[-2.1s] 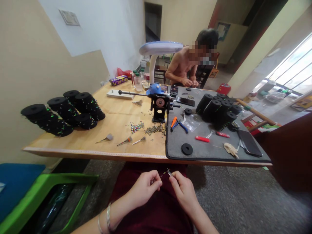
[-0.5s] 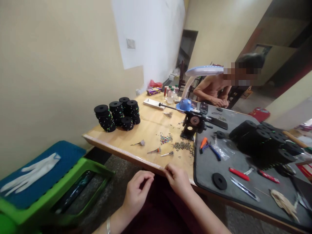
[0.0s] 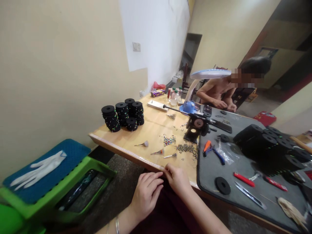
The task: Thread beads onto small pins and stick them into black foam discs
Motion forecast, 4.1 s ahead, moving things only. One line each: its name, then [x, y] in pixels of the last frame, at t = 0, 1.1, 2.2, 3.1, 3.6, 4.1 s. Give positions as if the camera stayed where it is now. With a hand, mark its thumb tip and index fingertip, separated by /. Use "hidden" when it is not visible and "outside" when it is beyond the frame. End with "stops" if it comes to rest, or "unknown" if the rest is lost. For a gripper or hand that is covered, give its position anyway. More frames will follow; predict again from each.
thin line with small beads: hidden hidden hidden [186, 185] [196, 189] [198, 187]
left hand: [159, 185]/[164, 183] [156, 180]/[162, 172] [161, 179]/[164, 170] [188, 185]/[185, 190] [196, 187]/[189, 190] [199, 186]/[190, 188]
right hand: [165, 169]/[165, 174] [163, 168]/[164, 172] [184, 180]/[182, 181] [190, 188]/[186, 188] [204, 194]/[199, 196] [207, 193]/[205, 197]

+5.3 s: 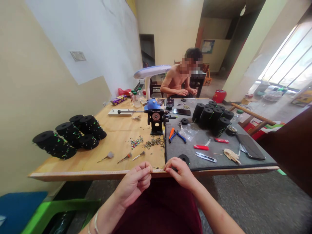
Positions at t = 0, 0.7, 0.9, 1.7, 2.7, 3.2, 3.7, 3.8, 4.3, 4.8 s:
right hand: [167, 168]/[166, 173] [171, 167]/[166, 166] [165, 171]/[160, 169] [166, 171]/[165, 174] [164, 171]/[163, 174] [160, 170]/[158, 173] [160, 170]/[159, 172] [162, 170]/[160, 174] [159, 170]/[159, 173] [158, 170]/[159, 173]

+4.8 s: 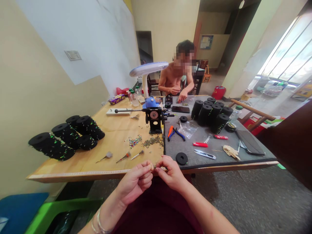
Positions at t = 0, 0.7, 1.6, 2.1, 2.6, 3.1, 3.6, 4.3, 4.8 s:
thin line with small beads: [155, 167] [155, 167] [154, 168] [156, 169] [155, 168] [155, 169] [153, 169] [154, 169] [152, 174]
right hand: [157, 168]/[157, 172] [161, 169]/[159, 175] [157, 167]/[158, 172] [159, 170]/[156, 169] [157, 168]/[157, 172] [160, 170]/[158, 174] [155, 169]/[156, 173] [157, 170]/[158, 174] [168, 163]/[166, 161]

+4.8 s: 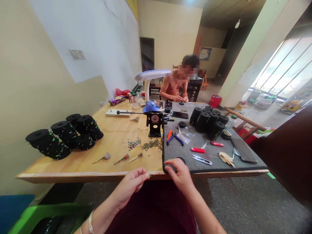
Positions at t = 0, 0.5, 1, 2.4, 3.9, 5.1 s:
black foam disc: [180, 161] [176, 165] [154, 187] [148, 188] [150, 182] [149, 194]
thin line with small beads: [152, 176] [152, 190] hidden hidden hidden hidden
left hand: [149, 173]/[146, 179] [137, 201]/[137, 207] [154, 193]/[156, 172] [147, 190]/[151, 181] [151, 186]/[152, 179] [153, 188]/[155, 183]
right hand: [167, 166]/[166, 165] [176, 162]/[180, 160] [158, 175]/[157, 177] [154, 185]/[153, 183] [151, 186]/[152, 178] [157, 194]/[155, 186]

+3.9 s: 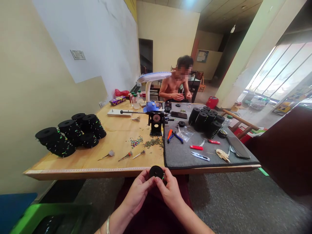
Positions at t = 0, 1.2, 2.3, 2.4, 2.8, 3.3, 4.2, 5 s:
black foam disc: [156, 174] [154, 184] [156, 185] [157, 184] [157, 185] [159, 183] [161, 186] [161, 187]
left hand: [156, 178]/[156, 172] [157, 180]/[159, 176] [160, 181]/[160, 180] [158, 181]/[159, 178] [159, 180]/[160, 180] [158, 179]/[159, 173] [161, 189]/[163, 180] [159, 192]/[163, 182]
right hand: [156, 179]/[156, 172] [161, 185]/[159, 179] [161, 184]/[158, 180] [164, 181]/[160, 181] [163, 186]/[159, 185] [167, 179]/[167, 185] [165, 181]/[163, 184] [166, 184]/[163, 186]

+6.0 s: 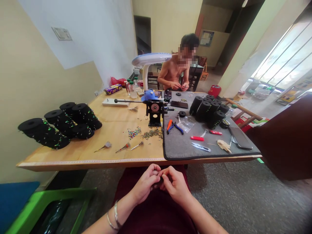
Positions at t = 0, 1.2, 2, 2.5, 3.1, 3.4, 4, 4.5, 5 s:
black foam disc: [159, 181] [123, 177] [120, 176] [120, 176] [119, 176] [119, 172] [126, 172] stops
left hand: [161, 179]/[160, 172] [123, 173]/[124, 168] [120, 172]/[121, 167] [121, 173]/[121, 168] [120, 172]/[120, 167] [119, 171]/[118, 165] [130, 172]/[126, 164] stops
right hand: [163, 174]/[162, 178] [138, 139]/[136, 139] [133, 138]/[132, 139] [135, 137]/[133, 137] [133, 138]/[132, 140] [133, 141]/[132, 143] [135, 169]/[137, 173] stops

